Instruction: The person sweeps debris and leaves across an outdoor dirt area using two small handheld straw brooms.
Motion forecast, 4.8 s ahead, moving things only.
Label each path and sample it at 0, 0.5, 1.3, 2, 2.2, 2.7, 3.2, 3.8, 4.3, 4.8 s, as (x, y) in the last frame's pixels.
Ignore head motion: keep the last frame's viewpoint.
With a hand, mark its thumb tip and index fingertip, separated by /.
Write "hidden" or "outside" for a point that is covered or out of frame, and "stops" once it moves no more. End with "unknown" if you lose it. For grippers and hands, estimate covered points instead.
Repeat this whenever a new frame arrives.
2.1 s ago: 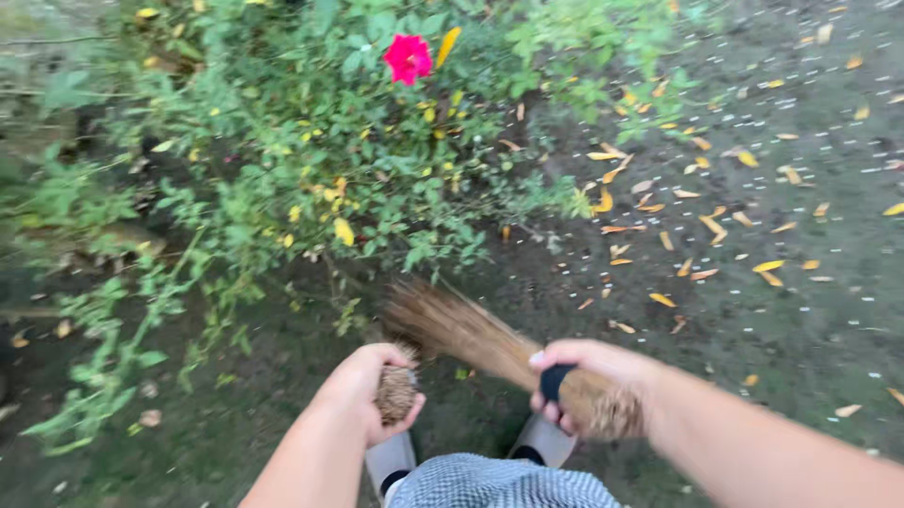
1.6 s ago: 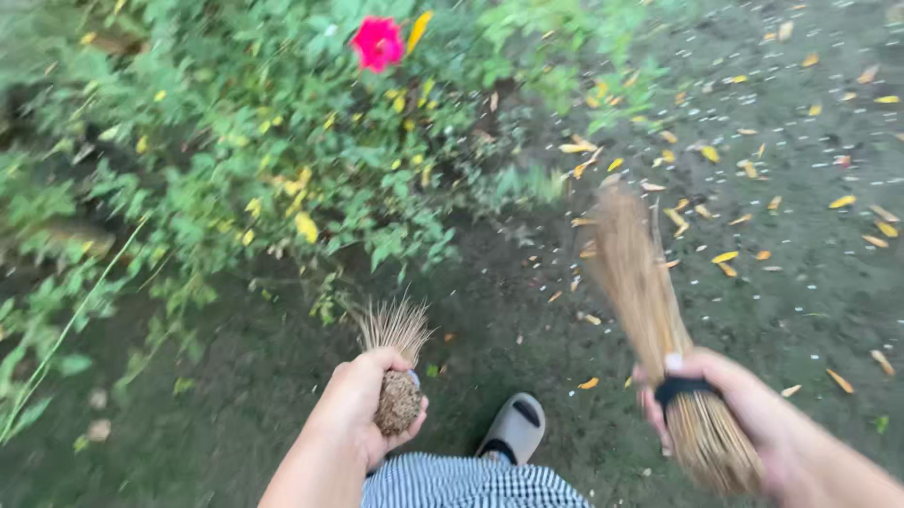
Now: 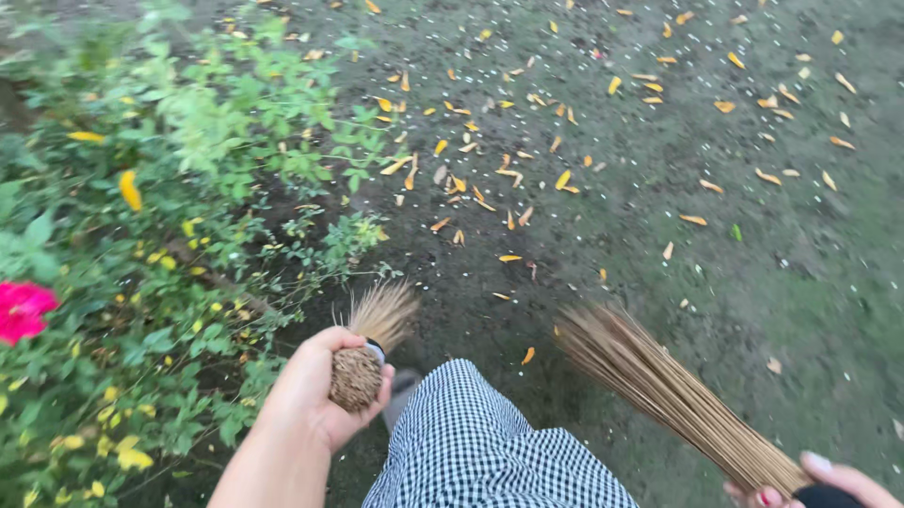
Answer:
straw broom with pale blue band: (369, 349) (378, 269) (394, 210) (393, 195) (394, 205) (437, 174) (560, 158) (570, 155) (728, 135) outside
straw broom with black band: (702, 416) (658, 442) (723, 411) (596, 205) (576, 223) (627, 117) (893, 311) (718, 99) outside outside
left hand: (357, 339)/(368, 348) (376, 252)/(384, 265) (403, 194)/(404, 205) (404, 179)/(407, 193) (405, 187)/(406, 202) (443, 161)/(446, 174) (558, 142)/(562, 153) (566, 142)/(570, 151) (742, 114)/(744, 123) outside
right hand: (807, 465)/(772, 479) (662, 381)/(645, 388) (740, 391)/(699, 407) (614, 205)/(577, 234) (577, 196)/(560, 210) (668, 113)/(608, 144) (872, 278)/(852, 295) (768, 118)/(737, 150) outside outside

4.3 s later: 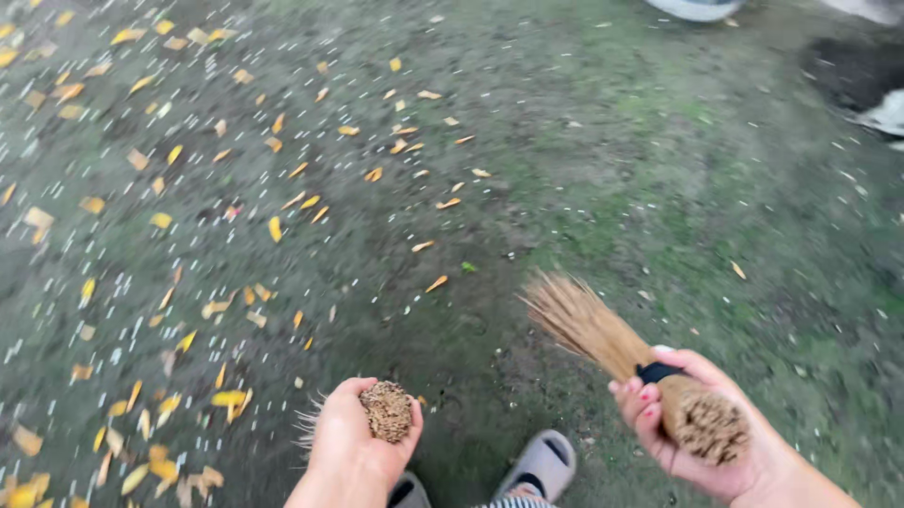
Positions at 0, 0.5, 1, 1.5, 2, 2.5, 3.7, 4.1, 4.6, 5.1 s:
straw broom with pale blue band: (379, 412) (620, 286) (789, 260) (794, 214) (742, 229) (771, 227) (695, 253) (600, 285) (604, 298) (549, 282)
straw broom with black band: (640, 368) outside outside outside outside outside (725, 203) (760, 182) (554, 197) (591, 141)
left hand: (372, 380)/(380, 384) (622, 262)/(638, 271) (792, 255)/(786, 262) (798, 208)/(795, 216) (741, 217)/(742, 221) (768, 214)/(766, 221) (695, 243)/(695, 249) (591, 275)/(592, 280) (616, 276)/(606, 287) (554, 268)/(556, 275)
right hand: (657, 353)/(618, 387) outside/(859, 384) outside outside outside outside (735, 192)/(739, 213) (771, 173)/(769, 195) (551, 174)/(549, 191) (581, 131)/(589, 158)

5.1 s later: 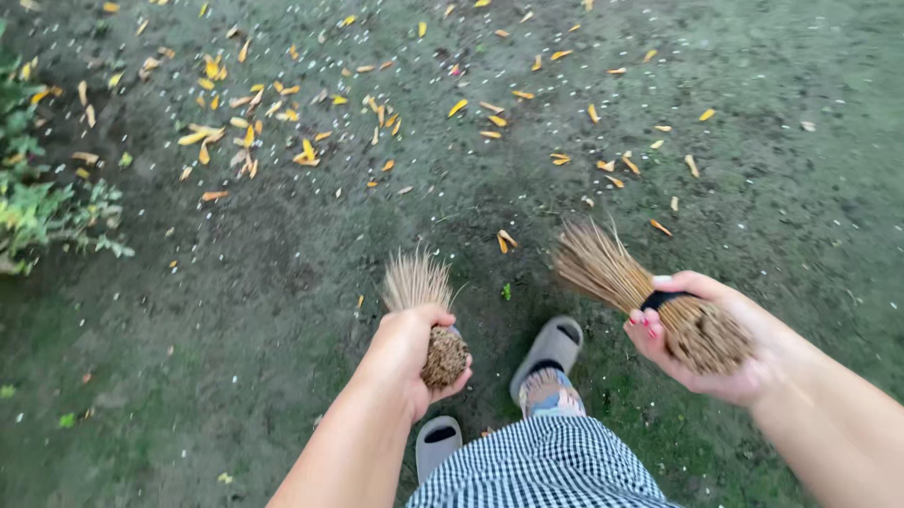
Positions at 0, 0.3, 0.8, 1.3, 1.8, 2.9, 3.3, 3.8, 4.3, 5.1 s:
straw broom with pale blue band: (429, 317) (475, 260) (551, 159) (537, 113) (514, 59) (574, 5) (620, 0) outside outside outside
straw broom with black band: (650, 299) (601, 166) (779, 222) (708, 227) (678, 117) (749, 138) (681, 29) (882, 66) outside outside
left hand: (448, 316)/(446, 326) (486, 253)/(488, 264) (557, 157)/(557, 167) (549, 113)/(539, 123) (522, 58)/(517, 72) outside/(578, 12) outside/(628, 9) outside outside outside
right hand: (652, 277)/(626, 310) (638, 134)/(611, 156) (824, 241)/(778, 268) (710, 202)/(699, 212) (715, 135)/(686, 158) (762, 146)/(738, 173) (696, 32)/(684, 50) (875, 63)/(861, 88) outside outside

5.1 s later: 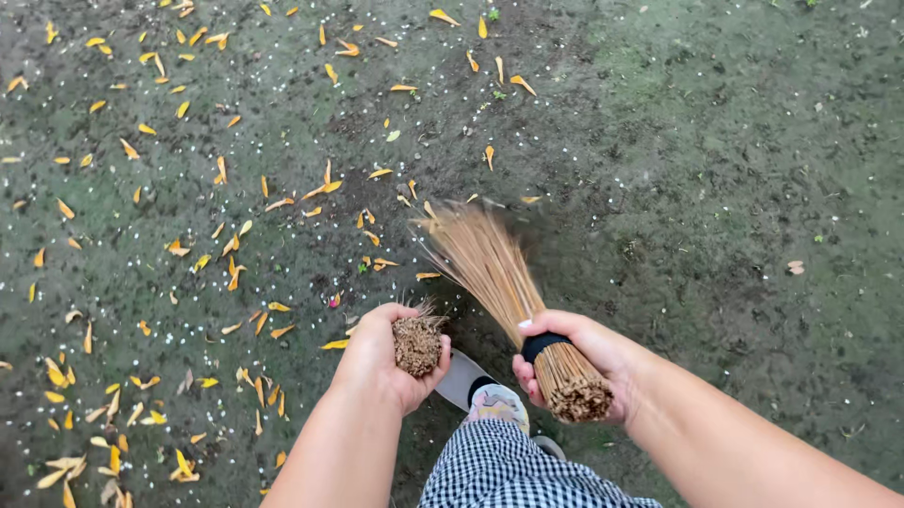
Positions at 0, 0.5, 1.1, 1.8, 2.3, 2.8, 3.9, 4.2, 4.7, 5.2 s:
straw broom with pale blue band: (418, 340) (388, 318) (295, 348) (364, 338) (389, 430) (385, 452) outside outside outside outside
straw broom with black band: (518, 313) (641, 275) (436, 142) (364, 72) (400, 231) (361, 263) outside (233, 272) outside (125, 193)
left hand: (411, 311)/(422, 321) (377, 288)/(392, 296) (284, 342)/(302, 345) (353, 337)/(366, 331) (390, 407)/(392, 417) (375, 442)/(388, 434) outside outside outside outside
right hand: (539, 325)/(540, 352) (633, 265)/(634, 293) (460, 129)/(456, 176) (350, 56)/(369, 93) (397, 192)/(432, 200) (378, 261)/(400, 268) outside (226, 246)/(262, 260) (144, 493)/(180, 499) (119, 179)/(157, 198)

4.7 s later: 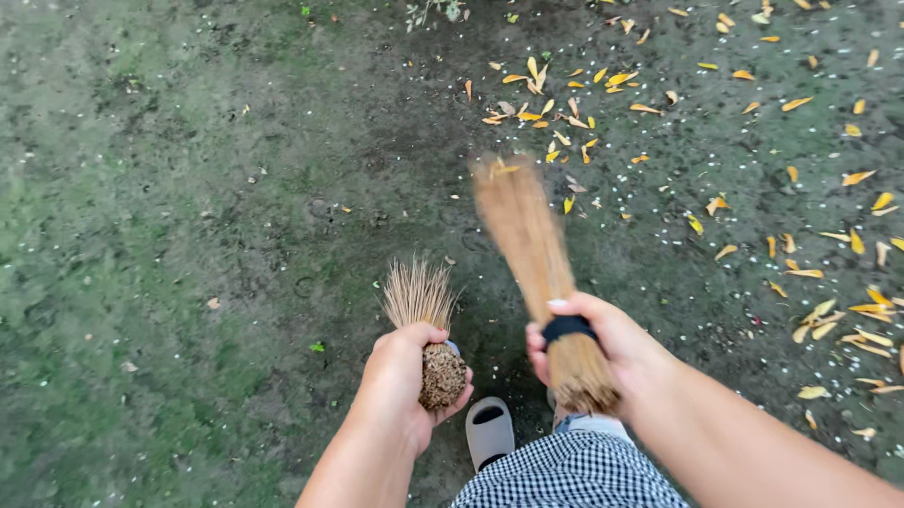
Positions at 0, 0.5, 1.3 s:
straw broom with pale blue band: (429, 336) (511, 204) (456, 89)
straw broom with black band: (545, 289) (851, 268) (642, 160)
left hand: (439, 330)/(441, 337) (519, 201)/(517, 208) (471, 81)/(462, 96)
right hand: (557, 303)/(538, 327) (877, 272)/(832, 294) (692, 171)/(667, 200)

